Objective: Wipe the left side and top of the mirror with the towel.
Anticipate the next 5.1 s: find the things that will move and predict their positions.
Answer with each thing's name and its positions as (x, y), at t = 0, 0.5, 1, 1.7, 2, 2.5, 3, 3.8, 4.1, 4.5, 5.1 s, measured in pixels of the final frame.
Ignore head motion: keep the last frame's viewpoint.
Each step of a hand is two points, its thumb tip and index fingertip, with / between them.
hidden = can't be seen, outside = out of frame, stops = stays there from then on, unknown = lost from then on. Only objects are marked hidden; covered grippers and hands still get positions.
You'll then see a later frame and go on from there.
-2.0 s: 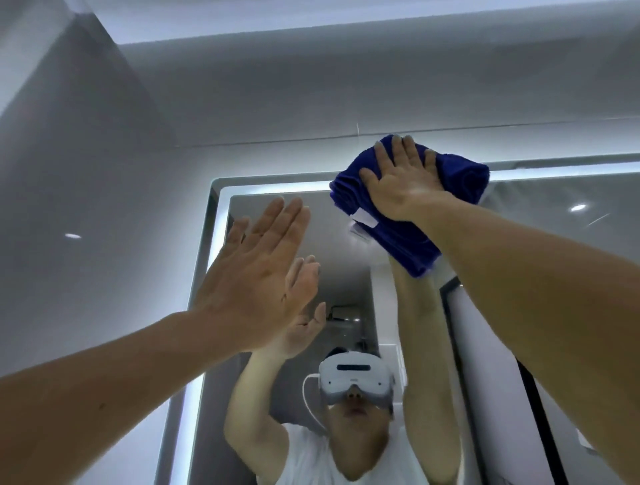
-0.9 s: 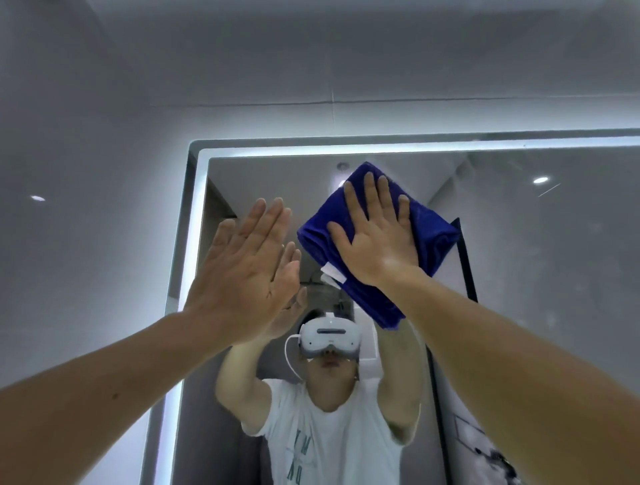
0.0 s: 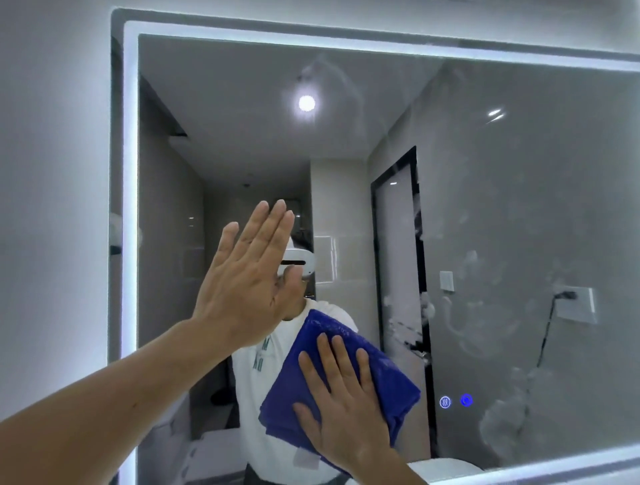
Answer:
blue folded towel: (336, 390) (375, 278) (373, 354) (407, 278) (382, 342) (393, 478) (329, 428) (443, 476) (459, 469) (516, 455) (383, 480)
left hand: (296, 263)/(283, 209) (312, 261)/(296, 210) (339, 273)/(321, 221) (345, 263)/(331, 211) (343, 296)/(325, 246) (329, 371)/(318, 321) (250, 376)/(239, 325) (354, 353)/(340, 302) (395, 369)/(384, 317) (425, 373)/(416, 322) (318, 418)/(314, 364)
right hand: (301, 401)/(309, 351) (341, 271)/(340, 233) (337, 362)/(342, 315) (367, 281)/(367, 240) (343, 352)/(345, 307) outside/(345, 466) (292, 435)/(289, 391) outside/(395, 461) (441, 484)/(411, 457) (495, 466)/(466, 438) outside/(330, 466)

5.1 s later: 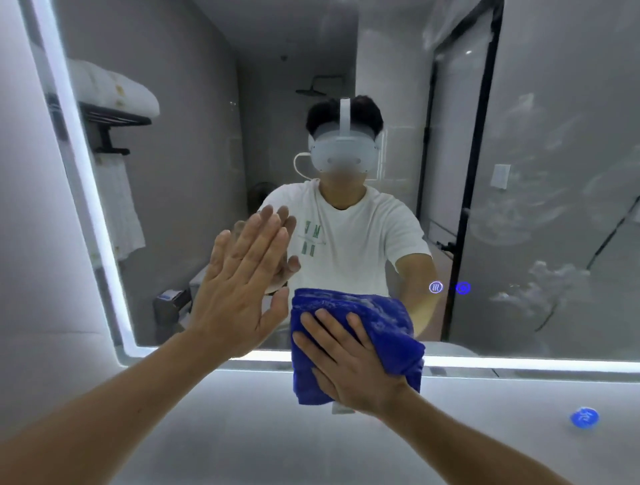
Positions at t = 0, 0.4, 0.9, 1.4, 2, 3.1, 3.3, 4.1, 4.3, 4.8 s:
blue folded towel: (355, 345) (303, 346) (435, 360) (353, 288) outside outside outside outside outside outside
left hand: (284, 281)/(281, 227) (246, 283)/(240, 232) (336, 266)/(327, 213) (308, 222)/(296, 162) (299, 80)/(282, 3) outside outside outside outside outside
right hand: (319, 358)/(304, 326) (292, 358)/(259, 328) (415, 374)/(384, 346) (321, 290)/(301, 259) outside outside outside outside outside outside

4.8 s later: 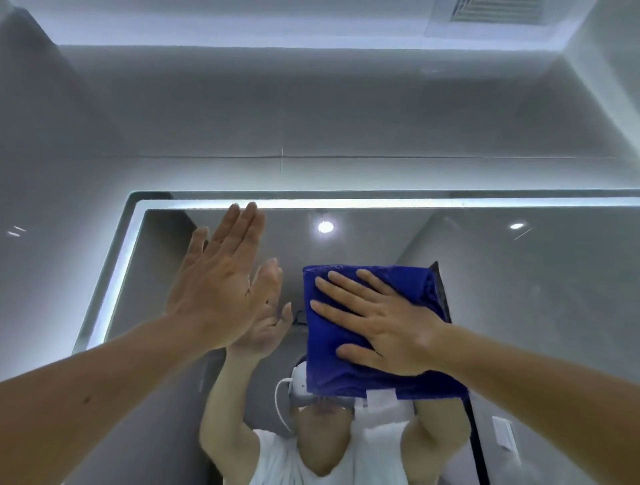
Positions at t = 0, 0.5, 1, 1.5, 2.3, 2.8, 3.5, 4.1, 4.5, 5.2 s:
blue folded towel: (378, 332) (380, 271) (451, 478) (442, 279) outside outside (507, 383) (455, 223) (427, 266) (436, 237)
left hand: (267, 260)/(256, 204) (288, 306)/(281, 241) (353, 369)/(338, 295) (382, 361)/(367, 298) (446, 460)/(410, 387) outside/(385, 415) (440, 405)/(411, 346) (411, 294)/(397, 236) (443, 280)/(422, 223) (402, 288)/(378, 230)
right hand: (333, 348)/(311, 301) (328, 264)/(342, 217) outside/(370, 427) (403, 261)/(400, 227) outside outside/(465, 435) (461, 372)/(446, 323) (422, 194)/(430, 172) (375, 271)/(372, 223) (393, 224)/(403, 189)

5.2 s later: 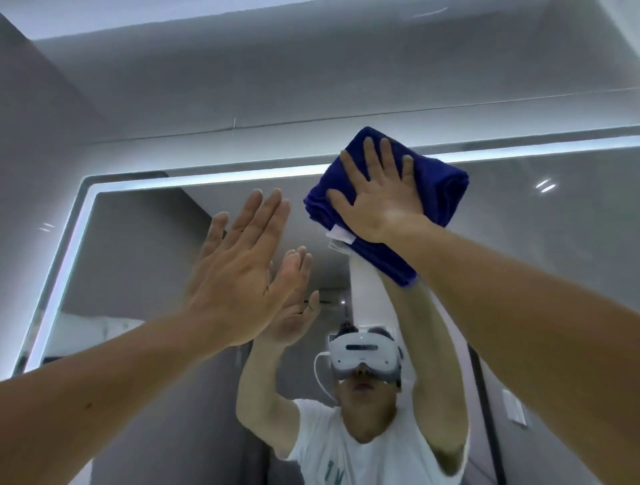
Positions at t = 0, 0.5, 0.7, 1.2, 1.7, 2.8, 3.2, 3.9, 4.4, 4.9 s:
blue folded towel: (386, 200) (470, 438) (465, 388) (458, 360) outside outside outside outside outside outside
left hand: (292, 254)/(280, 194) (325, 275)/(312, 217) (341, 316)/(331, 257) (358, 364)/(340, 298) outside/(388, 404) outside/(348, 482) outside outside outside outside
right hand: (334, 189)/(349, 149) (410, 479)/(388, 394) (405, 395)/(389, 333) (396, 349)/(408, 294) outside/(440, 413) outside outside outside outside outside

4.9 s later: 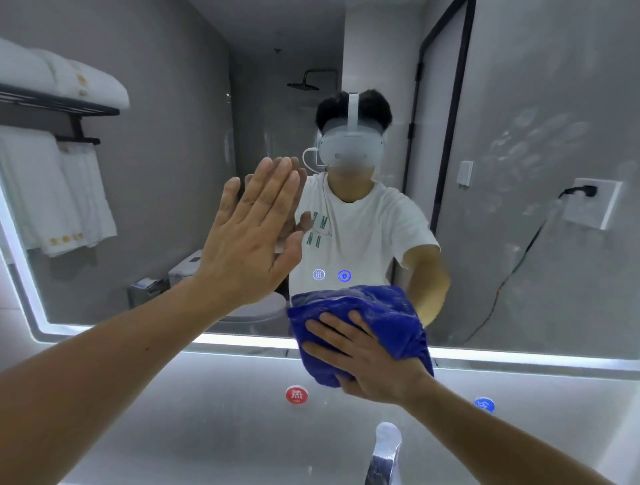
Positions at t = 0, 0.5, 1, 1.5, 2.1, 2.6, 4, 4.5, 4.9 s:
blue folded towel: (360, 335) (466, 224) (456, 204) (457, 98) outside outside outside outside outside
left hand: (295, 226)/(290, 172) (356, 204)/(350, 145) (363, 156)/(352, 89) (375, 40)/outside outside outside outside outside outside
right hand: (344, 362)/(314, 331) (418, 234)/(408, 188) (407, 217)/(410, 169) (402, 96)/(404, 34) outside outside outside outside outside

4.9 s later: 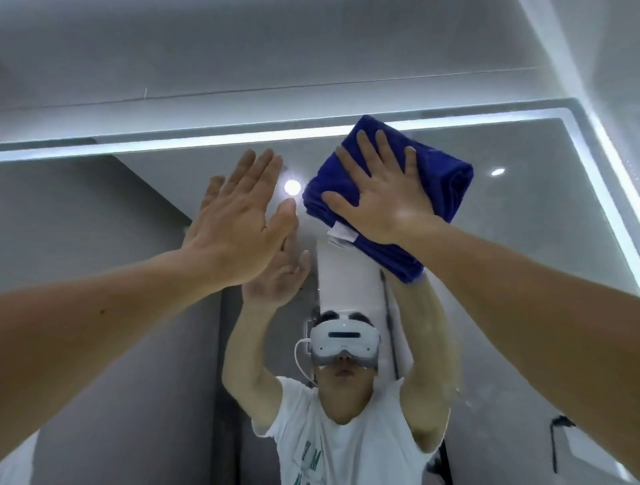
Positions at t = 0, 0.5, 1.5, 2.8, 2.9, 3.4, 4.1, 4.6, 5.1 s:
blue folded towel: (387, 194) (431, 388) (368, 266) (432, 340) (445, 388) outside (425, 414) outside (428, 478)
left hand: (288, 200)/(277, 149) (334, 284)/(318, 227) (257, 263)/(249, 210) (358, 352)/(338, 288) (359, 365)/(340, 300) (349, 394)/(328, 322) (308, 397)/(294, 329) (327, 472)/(304, 390) (270, 453)/(256, 366)
right hand: (330, 190)/(344, 144) (363, 401)/(371, 332) (313, 249)/(333, 205) (378, 333)/(382, 285) (383, 384)/(385, 329) outside (375, 404)/(380, 357) outside (373, 477)/(363, 426)

